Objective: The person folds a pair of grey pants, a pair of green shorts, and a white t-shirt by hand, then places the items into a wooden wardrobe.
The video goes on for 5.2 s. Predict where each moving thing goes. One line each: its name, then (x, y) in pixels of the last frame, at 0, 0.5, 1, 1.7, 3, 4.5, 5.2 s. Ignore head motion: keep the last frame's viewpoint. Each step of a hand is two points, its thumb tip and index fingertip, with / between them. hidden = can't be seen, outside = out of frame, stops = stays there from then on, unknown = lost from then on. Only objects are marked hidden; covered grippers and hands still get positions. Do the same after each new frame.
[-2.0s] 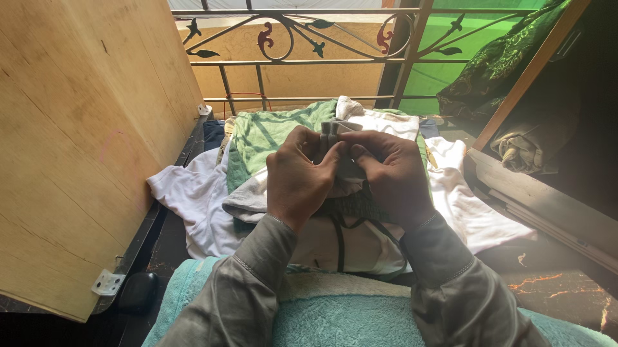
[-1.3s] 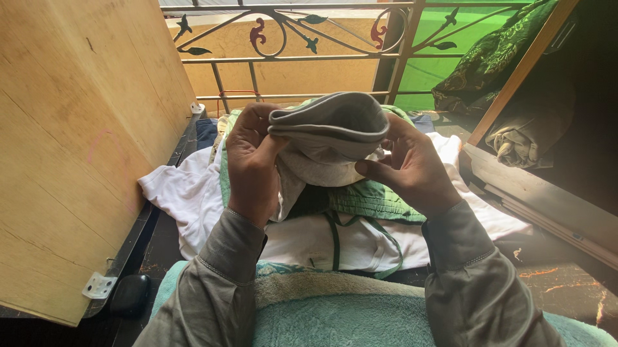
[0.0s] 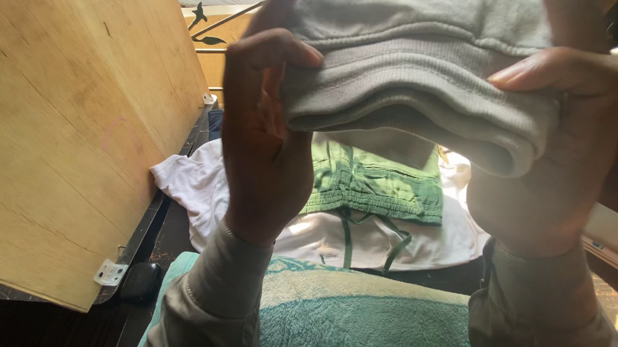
grey pants: (415, 67) (382, 157) (359, 205) (354, 209) (352, 209) (356, 216) (358, 217)
left hand: (324, 94)/(304, 74) (315, 94)/(315, 71) (316, 136)/(322, 132) (313, 148)/(308, 113) (315, 149)/(318, 136) (310, 140)/(313, 147) (327, 163)/(328, 140)
right hand: (453, 111)/(500, 84) (495, 124)/(489, 90) (406, 125)/(390, 122) (383, 146)/(387, 113) (393, 151)/(381, 145) (395, 165)/(398, 152) (394, 162)/(395, 151)

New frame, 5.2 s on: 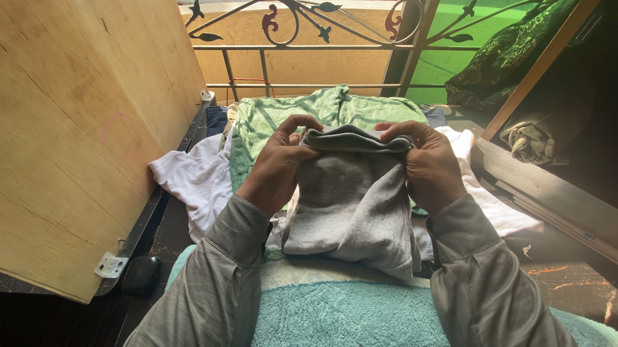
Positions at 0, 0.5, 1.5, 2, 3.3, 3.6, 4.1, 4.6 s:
grey pants: (351, 202) (349, 197) (351, 186) (350, 185) (352, 176) stops
left hand: (320, 150)/(321, 127) (322, 148)/(315, 119) (317, 139)/(321, 128) (328, 135)/(315, 115) (321, 120)/(313, 102) (320, 123)/(314, 105) (311, 133)/(306, 106) (306, 126)/(316, 131)
right hand: (386, 148)/(386, 137) (384, 143)/(376, 126) (388, 145)/(379, 119) (380, 148)/(381, 124) (399, 125)/(389, 103) (397, 125)/(391, 102) (392, 133)/(387, 107) (390, 135)/(387, 112)

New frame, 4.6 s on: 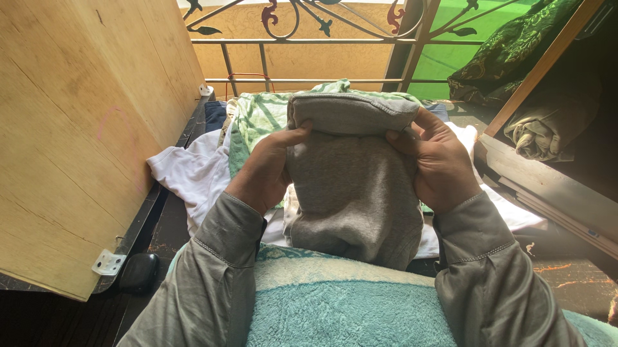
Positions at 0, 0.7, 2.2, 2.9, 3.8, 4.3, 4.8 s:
grey pants: (353, 177) (354, 183) (354, 177) (356, 178) (351, 169) (352, 161) (353, 167)
left hand: (306, 122)/(317, 128) (303, 111)/(309, 126) (310, 124)/(305, 107) (328, 146)/(308, 95) (307, 120)/(316, 126) (307, 121)/(311, 106) (304, 131)/(319, 130)
right hand: (393, 132)/(390, 108) (391, 137)/(389, 114) (402, 121)/(375, 124) (399, 125)/(384, 118) (396, 123)/(380, 116) (394, 130)/(387, 108) (391, 138)/(395, 101)

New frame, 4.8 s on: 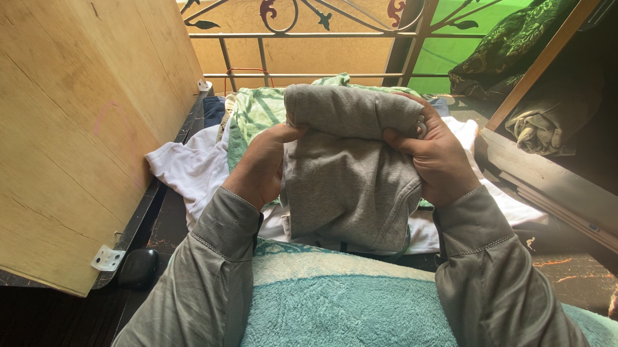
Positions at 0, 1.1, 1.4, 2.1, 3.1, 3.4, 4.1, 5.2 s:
grey pants: (351, 162) (353, 166) (353, 166) (348, 146) (353, 142) (352, 140) (354, 133) (344, 131)
left hand: (301, 125)/(316, 124) (300, 110)/(296, 115) (305, 121)/(308, 120) (295, 123)/(300, 96) (312, 145)/(286, 71) (306, 147)/(284, 70) (310, 125)/(323, 122) (296, 118)/(305, 104)
right hand: (389, 131)/(393, 94) (390, 139)/(391, 110) (394, 135)/(394, 113) (385, 149)/(388, 111) (416, 110)/(393, 105) (412, 105)/(388, 104) (416, 106)/(397, 97) (394, 126)/(389, 105)

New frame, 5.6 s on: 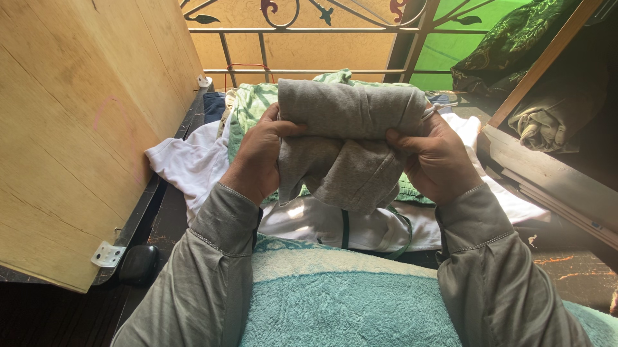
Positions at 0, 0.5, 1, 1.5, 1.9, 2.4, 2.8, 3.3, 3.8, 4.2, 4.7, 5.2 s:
grey pants: (348, 131) (347, 135) (348, 139) (347, 141) (348, 136) (348, 118) (347, 117) (346, 114) (350, 114) (352, 118) (354, 120) (357, 111)
left hand: (299, 125)/(303, 102) (301, 111)/(309, 119) (288, 91)/(301, 112) (293, 99)/(310, 112) (296, 107)/(312, 110) (286, 102)/(301, 98) (290, 102)/(301, 99) (293, 104)/(301, 97) (307, 116)/(302, 88) (316, 137)/(291, 79) (324, 148)/(296, 71) (314, 142)/(316, 114)
right hand: (392, 132)/(387, 104) (393, 133)/(392, 97) (392, 136)/(392, 97) (391, 139)/(392, 100) (393, 136)/(396, 96) (402, 115)/(383, 102) (405, 113)/(383, 111) (435, 91)/(381, 108) (441, 90)/(385, 106) (422, 96)/(401, 94) (410, 111)/(397, 104) (407, 120)/(398, 93)

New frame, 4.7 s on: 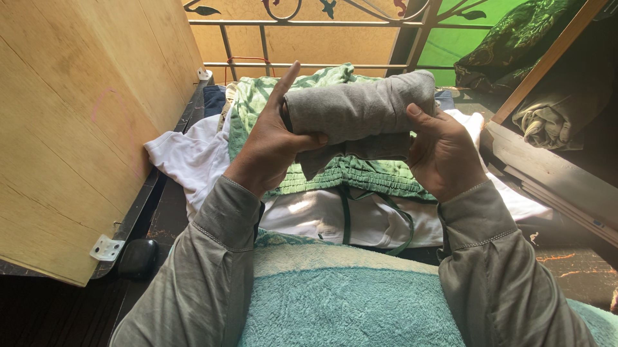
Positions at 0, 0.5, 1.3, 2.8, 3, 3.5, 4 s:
grey pants: (357, 114) (360, 105) (365, 103) (399, 96) (465, 71) outside outside
left hand: (327, 142)/(298, 63) (316, 136)/(318, 107) (324, 120)/(323, 102) (376, 140)/(356, 105) (448, 137)/(422, 91) outside outside
right hand: (414, 105)/(401, 98) (412, 114)/(403, 86) (413, 121)/(416, 77) (456, 93)/(463, 69) (538, 63)/(546, 53) outside outside

